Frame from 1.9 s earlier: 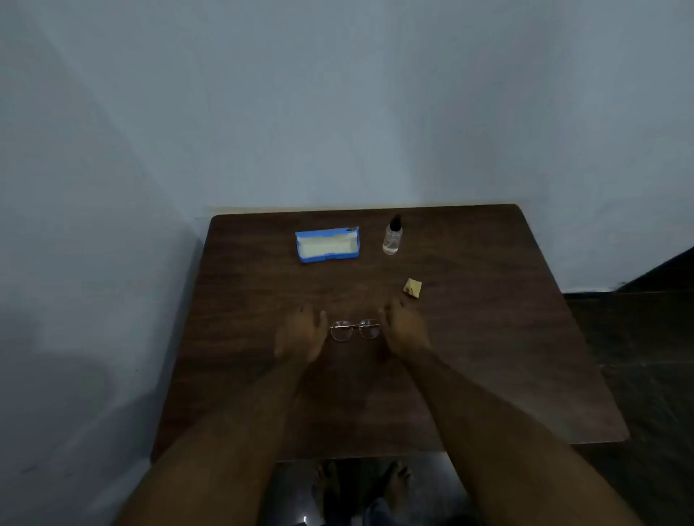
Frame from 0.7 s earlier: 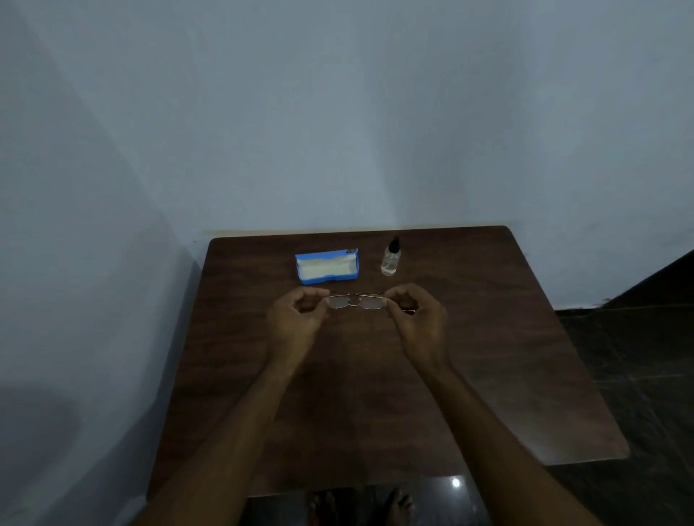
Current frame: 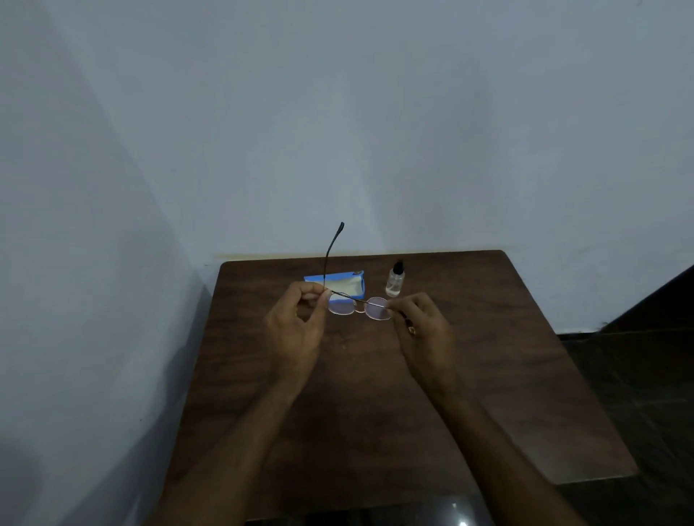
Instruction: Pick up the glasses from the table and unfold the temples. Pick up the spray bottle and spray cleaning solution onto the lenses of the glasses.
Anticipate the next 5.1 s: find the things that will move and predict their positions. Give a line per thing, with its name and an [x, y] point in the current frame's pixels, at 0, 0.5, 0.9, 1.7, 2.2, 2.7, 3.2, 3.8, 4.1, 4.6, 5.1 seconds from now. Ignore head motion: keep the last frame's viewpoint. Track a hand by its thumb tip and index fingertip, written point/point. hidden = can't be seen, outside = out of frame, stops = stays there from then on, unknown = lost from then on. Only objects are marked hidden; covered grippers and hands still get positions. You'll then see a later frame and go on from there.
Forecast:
metal-framed glasses: [360, 308] [357, 305] [352, 298] [387, 298] [384, 306] [386, 300] [370, 305] [341, 307] [340, 311] [340, 317] [342, 320]
clear spray bottle with black nozzle: [396, 280] [396, 280] [396, 280] [396, 280] [396, 280] [396, 280] [397, 274] [394, 310] [387, 326] [356, 329] [355, 322]
left hand: [326, 293]/[320, 289] [322, 292]/[317, 289] [314, 287]/[310, 288] [352, 293]/[360, 296] [358, 303]/[363, 304] [360, 305]/[365, 304] [344, 311]/[349, 309] [312, 316]/[317, 313] [311, 317]/[318, 316] [317, 318]/[323, 320] [320, 322]/[326, 323]
right hand: [394, 316]/[386, 306] [381, 304]/[379, 303] [397, 288]/[395, 292] [419, 288]/[418, 281] [412, 302]/[409, 303] [397, 279]/[411, 254] [394, 267]/[398, 261] [389, 284]/[371, 289] [382, 299]/[354, 298] [338, 332]/[342, 300] [342, 334]/[347, 296]

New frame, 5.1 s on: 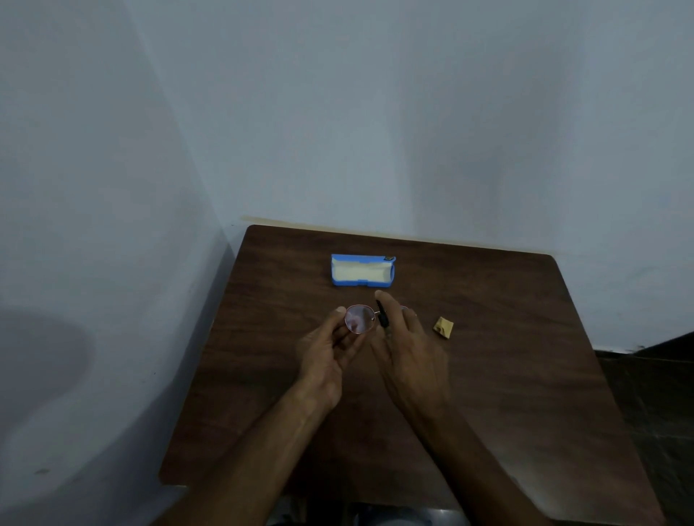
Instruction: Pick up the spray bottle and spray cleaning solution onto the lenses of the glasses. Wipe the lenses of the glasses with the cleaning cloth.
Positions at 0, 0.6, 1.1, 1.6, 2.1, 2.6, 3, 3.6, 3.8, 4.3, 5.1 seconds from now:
metal-framed glasses: [371, 317] [371, 314] [368, 316] [367, 316] [376, 327] [385, 335] [385, 333] [376, 332] [373, 333] [363, 328] [360, 323]
clear spray bottle with black nozzle: [385, 322] [387, 333] [417, 330] [415, 340] [472, 369] [479, 370] stops
small yellow cleaning cloth: [444, 328] [444, 328] [444, 328] [444, 328] [444, 328] [444, 328] [444, 328] [444, 328] [444, 328] [420, 323] [365, 313]
left hand: [346, 314]/[352, 315] [340, 312]/[348, 315] [336, 309]/[341, 311] [336, 310]/[340, 312] [346, 321]/[351, 324] [357, 327]/[360, 329] [357, 326]/[359, 327] [349, 324]/[351, 326] [344, 325]/[347, 327] [334, 322]/[336, 324] [357, 320]/[362, 320]
right hand: [370, 335]/[381, 291] [372, 339]/[379, 300] [400, 338]/[413, 302] [399, 348]/[410, 313] [473, 366]/[480, 350] [484, 361]/[483, 353] [479, 368]/[501, 351] [425, 401]/[439, 395] [419, 359]/[429, 352] [444, 322]/[448, 318] [372, 324]/[372, 311]

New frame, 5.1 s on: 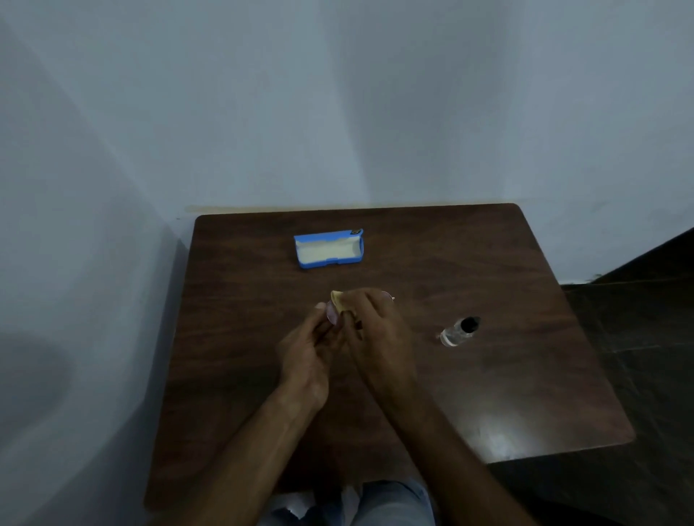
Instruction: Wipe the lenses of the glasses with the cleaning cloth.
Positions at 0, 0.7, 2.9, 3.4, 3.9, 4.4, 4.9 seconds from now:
metal-framed glasses: [334, 312] [368, 299] [398, 242] [414, 242] [424, 252] [414, 250] [414, 263]
small yellow cleaning cloth: [337, 300] [357, 308] [390, 261] [396, 257] [396, 282] [407, 262] [416, 264]
left hand: [329, 310]/[335, 309] [343, 313]/[346, 311] [369, 272]/[380, 269] [386, 274]/[402, 269] [391, 270]/[408, 264] [396, 274]/[405, 268] [389, 281]/[402, 274]
right hand: [346, 313]/[344, 298] [360, 331]/[360, 315] [397, 279]/[395, 261] [403, 271]/[401, 255] [406, 295]/[397, 278] [418, 271]/[411, 256] [423, 273]/[417, 264]

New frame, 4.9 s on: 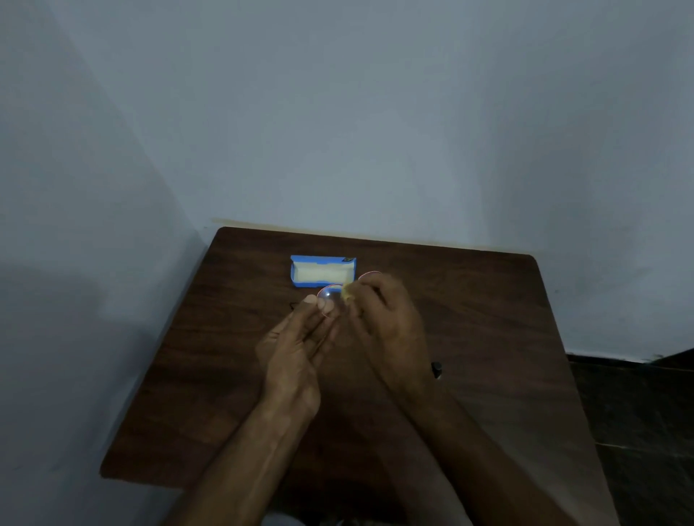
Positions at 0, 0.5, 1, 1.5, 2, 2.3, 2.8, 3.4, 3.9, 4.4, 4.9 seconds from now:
metal-framed glasses: [343, 290] [345, 294] [330, 289] [303, 291] [270, 274] [255, 271] [250, 283] [251, 283] [243, 266] [247, 268] [247, 275]
small yellow cleaning cloth: [347, 292] [357, 286] [359, 290] [313, 281] [297, 268] [296, 271] [283, 279] [276, 281] [285, 275] [290, 262] [271, 275]
left hand: [317, 303]/[325, 298] [312, 306]/[320, 302] [293, 303]/[299, 298] [270, 301]/[277, 297] [235, 281]/[240, 279] [220, 282]/[223, 276] [215, 290]/[219, 287] [219, 289]/[223, 285] [208, 279]/[217, 274] [211, 280]/[223, 275] [218, 282]/[225, 278]
right hand: [351, 301]/[353, 292] [361, 293]/[364, 287] [368, 299]/[367, 289] [319, 289]/[321, 281] [304, 275]/[300, 259] [299, 278]/[295, 265] [286, 281]/[283, 266] [279, 289]/[279, 275] [286, 280]/[283, 268] [292, 265]/[290, 250] [271, 277]/[268, 264]

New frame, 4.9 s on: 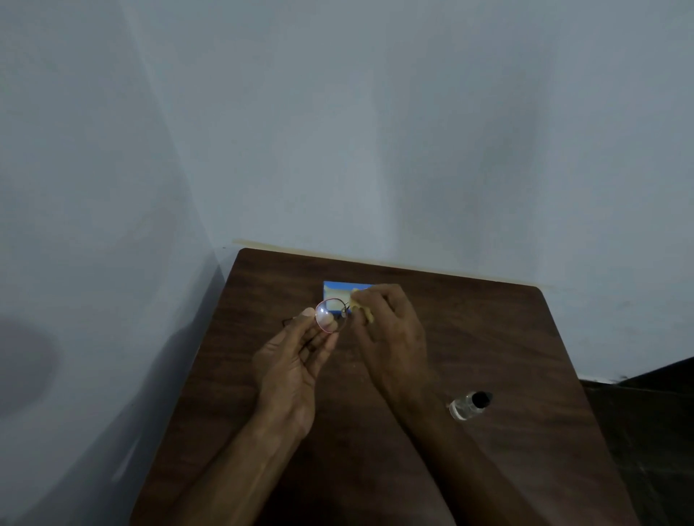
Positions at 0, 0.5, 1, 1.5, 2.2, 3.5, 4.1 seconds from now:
metal-framed glasses: [346, 310] [346, 317] [357, 319] [352, 312] [358, 322] [347, 310] [340, 315]
small yellow cleaning cloth: [361, 309] [364, 321] [391, 317] [371, 330] [394, 317] [352, 331] [345, 320]
left hand: [316, 317]/[323, 313] [318, 324]/[326, 323] [330, 325]/[337, 326] [316, 323]/[325, 320] [331, 331]/[333, 327] [312, 324]/[321, 320] [318, 328]/[325, 322]
right hand: [361, 311]/[358, 298] [361, 319]/[355, 308] [387, 315]/[386, 301] [368, 330]/[362, 315] [393, 314]/[388, 299] [359, 328]/[356, 314] [360, 320]/[356, 306]

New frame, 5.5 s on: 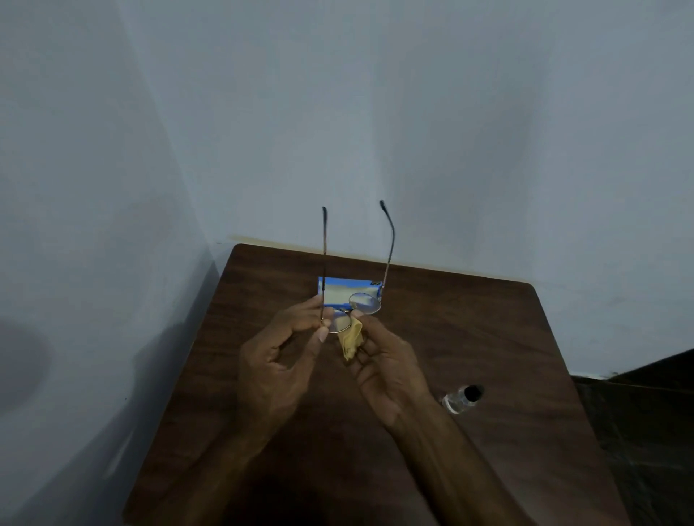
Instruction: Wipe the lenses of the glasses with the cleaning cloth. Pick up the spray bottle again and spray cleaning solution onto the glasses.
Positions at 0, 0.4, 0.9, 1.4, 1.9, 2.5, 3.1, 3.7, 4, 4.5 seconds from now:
metal-framed glasses: [351, 310] [350, 301] [343, 317] [358, 347] [374, 357] [366, 345] [364, 333] [364, 331] [362, 332] [371, 333]
clear spray bottle with black nozzle: [462, 400] [462, 400] [462, 400] [462, 400] [462, 400] [457, 384] [419, 367] [404, 356] [382, 365] [378, 358]
small yellow cleaning cloth: [350, 338] [344, 327] [354, 348] [376, 409] [381, 413] [381, 413] [381, 413] [381, 413] [381, 413] hidden
left hand: [322, 330]/[323, 313] [309, 316]/[309, 302] [305, 325]/[304, 313] [321, 345]/[325, 336] [337, 354]/[340, 345] [330, 344]/[333, 334] [330, 333]/[329, 322] [329, 334]/[324, 320] [328, 336]/[323, 321] [337, 340]/[333, 324]
right hand: [356, 316]/[343, 314] [350, 311]/[346, 305] [362, 346]/[361, 338] [385, 406]/[383, 400] [450, 425]/[479, 422] [454, 373]/[454, 360] [406, 372]/[419, 314] [387, 365]/[397, 315] [363, 375]/[375, 319] [358, 363]/[370, 319]

